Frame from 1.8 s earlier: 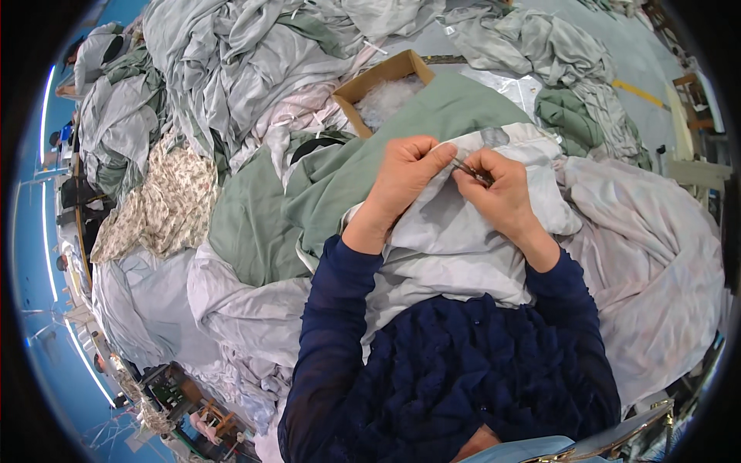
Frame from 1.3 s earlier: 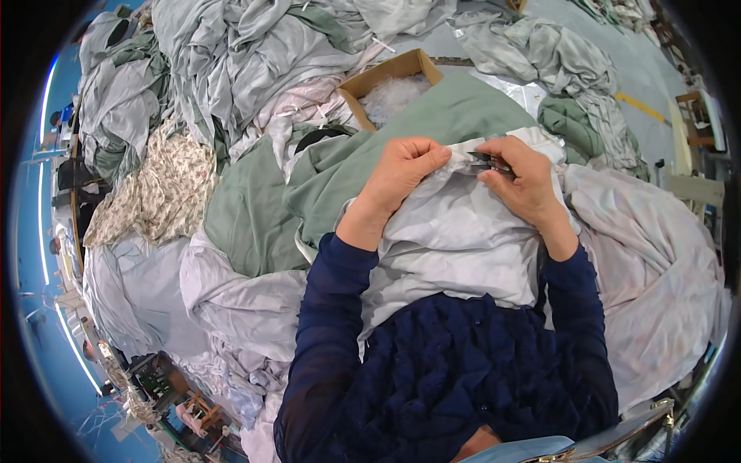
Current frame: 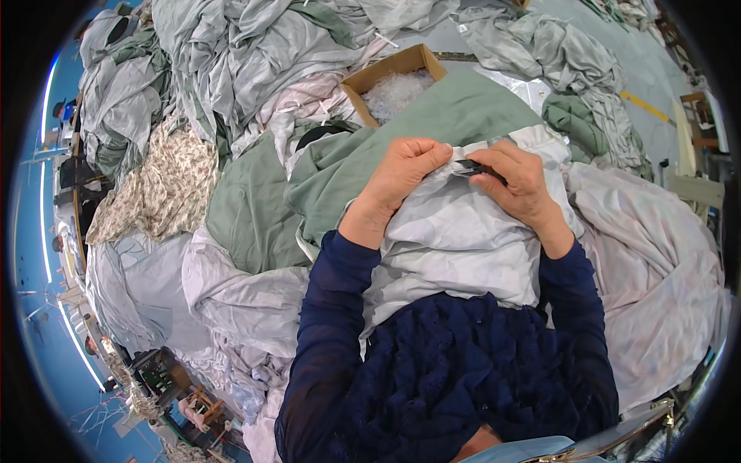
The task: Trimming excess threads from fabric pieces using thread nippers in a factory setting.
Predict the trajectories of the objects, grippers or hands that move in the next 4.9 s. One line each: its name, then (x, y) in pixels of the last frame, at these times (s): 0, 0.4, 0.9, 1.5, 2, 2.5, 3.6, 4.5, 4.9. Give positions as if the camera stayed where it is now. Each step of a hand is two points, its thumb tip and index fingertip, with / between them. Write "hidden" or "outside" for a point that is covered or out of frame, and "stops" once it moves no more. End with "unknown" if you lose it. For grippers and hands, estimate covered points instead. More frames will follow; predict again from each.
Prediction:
black thread nippers: (478, 168) (481, 168) (483, 168) (478, 171) (474, 168) (510, 145) (523, 149) (507, 163) (496, 171)
green and white fabric cover: (419, 194) (419, 195) (420, 196) (424, 196) (423, 196) (429, 189) (438, 174) (448, 177) (447, 186)
left hand: (448, 149)/(454, 160) (448, 148)/(455, 161) (447, 149)/(457, 160) (451, 150)/(462, 160) (450, 150)/(460, 160) (446, 156)/(449, 160) (392, 89)/(386, 87) (473, 150)/(472, 157) (476, 158)/(475, 165)
right hand: (475, 180)/(475, 159) (478, 178)/(477, 158) (477, 177)/(478, 157) (472, 180)/(473, 159) (477, 172)/(477, 157) (502, 148)/(502, 136) (510, 147)/(509, 137) (499, 163)/(502, 153) (486, 173)/(490, 162)

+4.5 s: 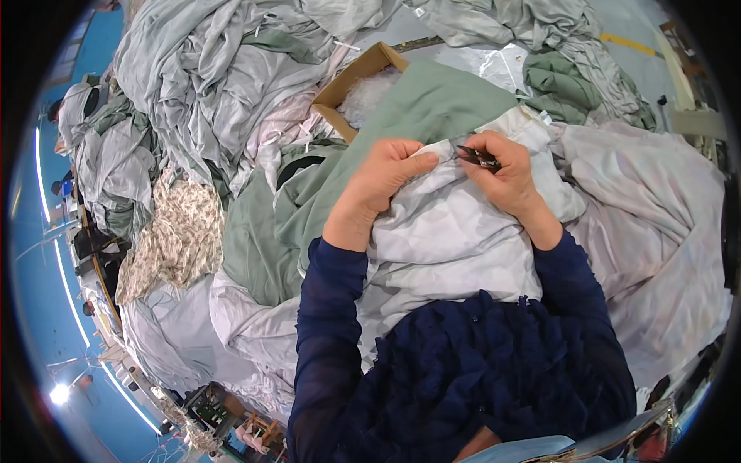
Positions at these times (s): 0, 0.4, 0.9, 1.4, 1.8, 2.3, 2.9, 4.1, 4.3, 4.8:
black thread nippers: (478, 159) (467, 171) (490, 161) (508, 153) (487, 165) (475, 175) (447, 168) (499, 129) (529, 121) (547, 121)
green and white fabric cover: (417, 191) (418, 201) (415, 198) (415, 203) (410, 209) (411, 215) (406, 224) (393, 209) (393, 207) (429, 182)
left hand: (436, 156)/(439, 162) (440, 164)/(443, 170) (434, 160)/(440, 167) (437, 161)/(440, 171) (425, 171)/(430, 176) (422, 177)/(430, 177) (427, 197)/(433, 183) (375, 147)/(409, 170) (384, 157)/(401, 174) (388, 183)/(387, 180)
right hand: (469, 161)/(469, 149) (457, 175)/(458, 164) (468, 169)/(472, 164) (494, 167)/(499, 170) (465, 174)/(461, 176) (456, 178)/(462, 177) (439, 174)/(441, 164) (502, 154)/(492, 140) (525, 142)/(524, 130) (543, 136)/(546, 130)

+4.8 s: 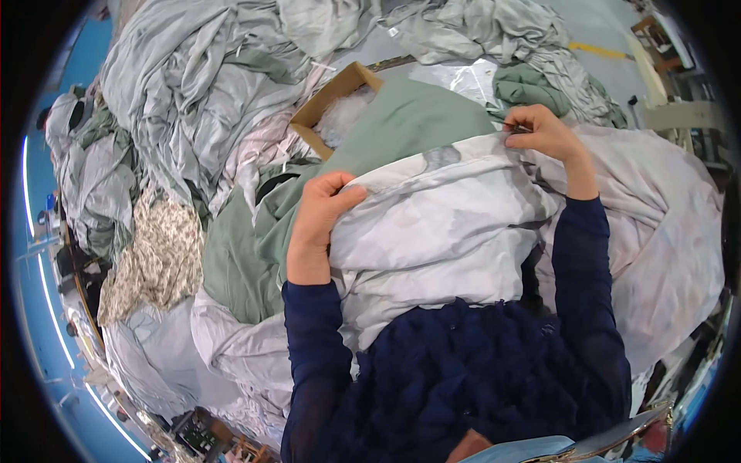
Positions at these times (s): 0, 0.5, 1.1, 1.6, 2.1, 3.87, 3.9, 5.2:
black thread nippers: (514, 127) (531, 99) (528, 97) (529, 97) (529, 101) (549, 91) (548, 90) (572, 164)
green and white fabric cover: (403, 191) (407, 181) (396, 188) (442, 197) (433, 193) (393, 208) (395, 209) (412, 212)
left hand: (363, 193)/(362, 191) (366, 200)/(365, 193) (368, 180)/(359, 170) (450, 169)/(436, 162) (428, 160)/(421, 164) (406, 187)/(409, 181) (407, 185)/(411, 182) (390, 261)/(403, 258)
right hand: (511, 142)/(514, 136) (518, 109)/(519, 108) (516, 103)/(517, 104) (515, 104)/(516, 103) (516, 107)/(516, 106) (535, 96)/(535, 93) (535, 95)/(535, 93) (561, 165)/(558, 166)

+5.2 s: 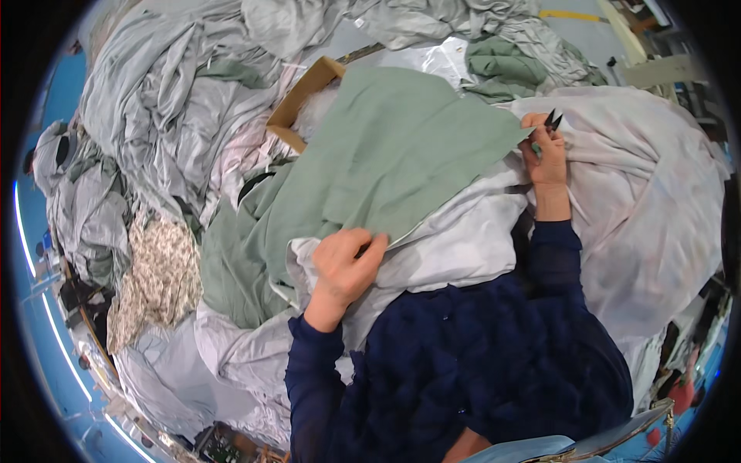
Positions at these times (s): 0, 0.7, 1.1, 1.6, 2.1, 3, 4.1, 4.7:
black thread nippers: (551, 124) (547, 166) (511, 165) (566, 148) (539, 140) (538, 176) (553, 135) (512, 53)
green and white fabric cover: (388, 191) (411, 186) (392, 191) (399, 190) (426, 186) (405, 184) (376, 209) (364, 194)
left hand: (371, 243)/(382, 238) (326, 260)/(336, 257) (302, 260)/(310, 254) (302, 256)/(311, 252) (323, 250)/(327, 229) (273, 129)/(261, 111) (353, 207)/(351, 206) (338, 192)/(341, 185)
right hand: (539, 126)/(536, 128) (528, 177)/(529, 177) (492, 173)/(494, 162) (548, 149)/(545, 156) (512, 143)/(509, 146) (521, 177)/(519, 161) (532, 134)/(525, 134) (493, 52)/(492, 58)

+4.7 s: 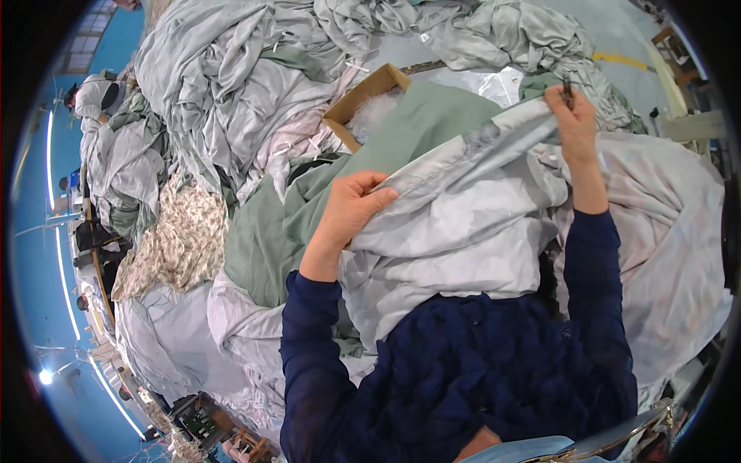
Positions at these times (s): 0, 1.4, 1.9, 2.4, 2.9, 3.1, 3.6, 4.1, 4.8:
black thread nippers: (567, 93) (545, 81) (366, 178) (457, 146) (508, 131) (521, 140) (565, 204) (472, 243) hidden
green and white fabric cover: (417, 197) (402, 194) (446, 165) (387, 201) (377, 220) (376, 219) (380, 220) (388, 236) (435, 198)
left hand: (394, 190)/(396, 184) (333, 208)/(334, 205) (397, 203)/(378, 162) (146, 411)/(112, 378) (155, 371)/(154, 377) (167, 377)/(165, 382) (187, 364)/(189, 357) (181, 309)/(178, 299) (438, 258)/(421, 184)
right hand: (550, 89)/(549, 94) (534, 76)/(540, 79) (379, 179)/(370, 152) (457, 185)/(448, 155) (496, 145)/(495, 127) (520, 147)/(519, 136) (551, 210)/(547, 199) (467, 262)/(475, 238) (484, 36)/(493, 47)

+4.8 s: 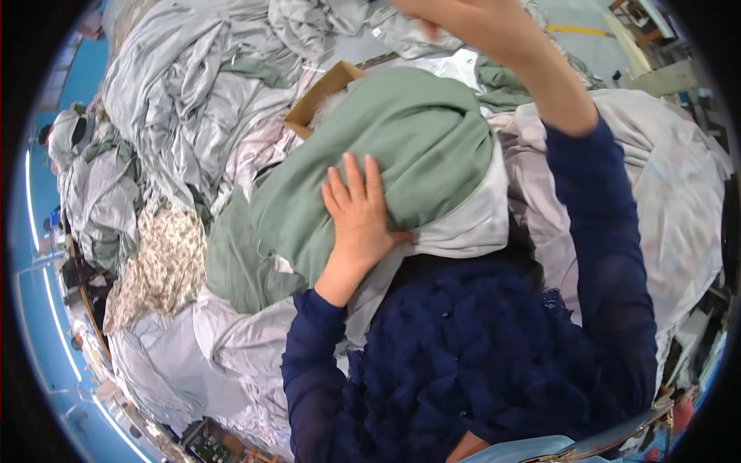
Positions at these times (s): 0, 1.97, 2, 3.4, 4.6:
black thread nippers: hidden (369, 7) (369, 8) (457, 42) (600, 69)
green and white fabric cover: (394, 179) (246, 288) (249, 288) (264, 270) (264, 270)
pale grey and green fabric cover: (417, 37) (417, 37) (417, 37) (455, 28) (493, 35)
left hand: (403, 235)/(372, 162) (300, 259)/(252, 231) (312, 253)/(268, 226) (247, 170)/(240, 177) (426, 67)/(408, 50)
right hand: (395, 1)/(409, 11) (364, 15)/(366, 16) (362, 18)/(364, 19) (456, 45)/(455, 43) (552, 73)/(561, 56)

